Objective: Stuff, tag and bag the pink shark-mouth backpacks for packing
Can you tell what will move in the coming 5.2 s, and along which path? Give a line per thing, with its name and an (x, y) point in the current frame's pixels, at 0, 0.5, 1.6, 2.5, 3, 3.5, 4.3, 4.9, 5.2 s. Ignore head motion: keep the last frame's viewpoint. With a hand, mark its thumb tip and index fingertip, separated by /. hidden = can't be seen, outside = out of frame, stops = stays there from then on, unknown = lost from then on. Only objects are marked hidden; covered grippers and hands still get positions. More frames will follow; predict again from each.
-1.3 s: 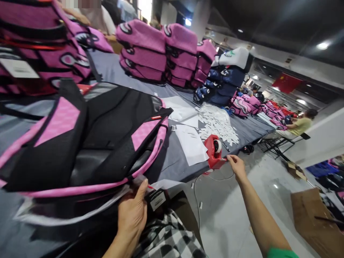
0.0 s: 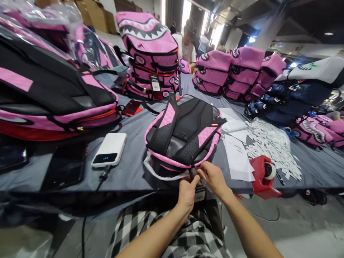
pink shark-mouth backpack: (184, 135) (184, 136) (187, 135) (188, 135) (189, 153) (191, 148) (188, 144) stops
left hand: (201, 173)/(196, 170) (195, 171)/(195, 169) (182, 194)/(181, 184) (178, 173)/(180, 175) (175, 206)/(168, 214) (163, 104)/(158, 107) (153, 86)/(149, 94) (145, 85)/(146, 95) (145, 90)/(146, 101)
right hand: (198, 170)/(199, 174) (200, 169)/(198, 173) (188, 178)/(192, 176) (184, 181)/(181, 176) (197, 203)/(192, 204) (202, 162)/(198, 166) (156, 104)/(155, 97) (158, 106)/(158, 103) (152, 107)/(153, 110)

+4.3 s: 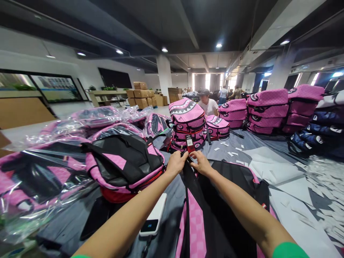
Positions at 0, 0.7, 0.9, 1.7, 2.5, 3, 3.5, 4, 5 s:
pink shark-mouth backpack: (223, 211) (223, 210) (224, 206) (221, 201) (228, 209) (228, 212) (231, 215) (229, 219) (222, 203)
left hand: (188, 152)/(185, 158) (182, 151)/(183, 157) (182, 154)/(182, 161) (185, 149)/(185, 154) (217, 150)/(210, 156) (237, 177)/(242, 173) (258, 194)/(257, 200) (270, 198)/(268, 182) (209, 155)/(204, 159)
right hand: (190, 164)/(189, 158) (191, 167)/(192, 164) (187, 167)/(187, 170) (189, 166)/(185, 159) unknown

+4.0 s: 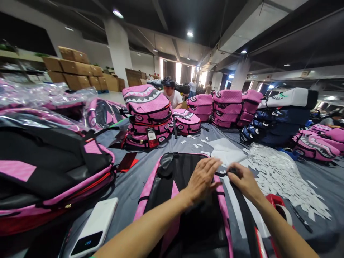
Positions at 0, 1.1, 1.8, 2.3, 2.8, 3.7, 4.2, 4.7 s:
pink shark-mouth backpack: (185, 204) (184, 191) (183, 215) (183, 213) (185, 201) (184, 200) (180, 204) (182, 197)
left hand: (221, 178)/(221, 165) (173, 147)/(168, 152) (171, 180)/(173, 172) (185, 166)/(182, 158) (191, 179)/(189, 168) (184, 170)/(185, 161) (191, 218)/(186, 217) (186, 207)/(189, 197)
right hand: (226, 173)/(226, 173) (193, 164)/(194, 154) (194, 179)/(192, 171) (189, 167)/(192, 162) (201, 164)/(200, 156) (173, 176)/(170, 167) (180, 180)/(179, 173) (174, 243)/(168, 240)

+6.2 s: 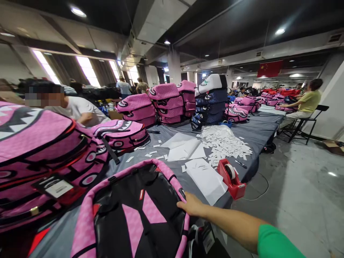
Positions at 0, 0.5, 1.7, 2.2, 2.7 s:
pink shark-mouth backpack: (137, 215) (189, 156) hidden hidden (215, 139)
right hand: (179, 204)/(182, 201) (223, 141)/(223, 146) unknown

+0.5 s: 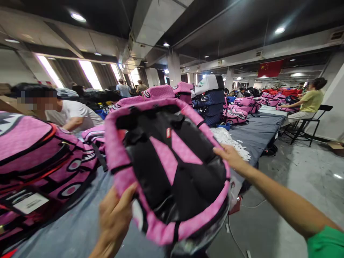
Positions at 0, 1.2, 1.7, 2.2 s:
pink shark-mouth backpack: (169, 168) hidden hidden (202, 147)

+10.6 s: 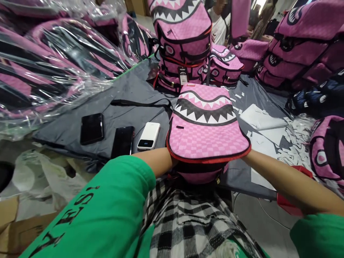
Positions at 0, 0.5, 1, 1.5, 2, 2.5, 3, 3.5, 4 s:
pink shark-mouth backpack: hidden hidden (205, 133) (203, 140) (207, 136) (208, 138) (207, 136) (209, 137) (207, 140)

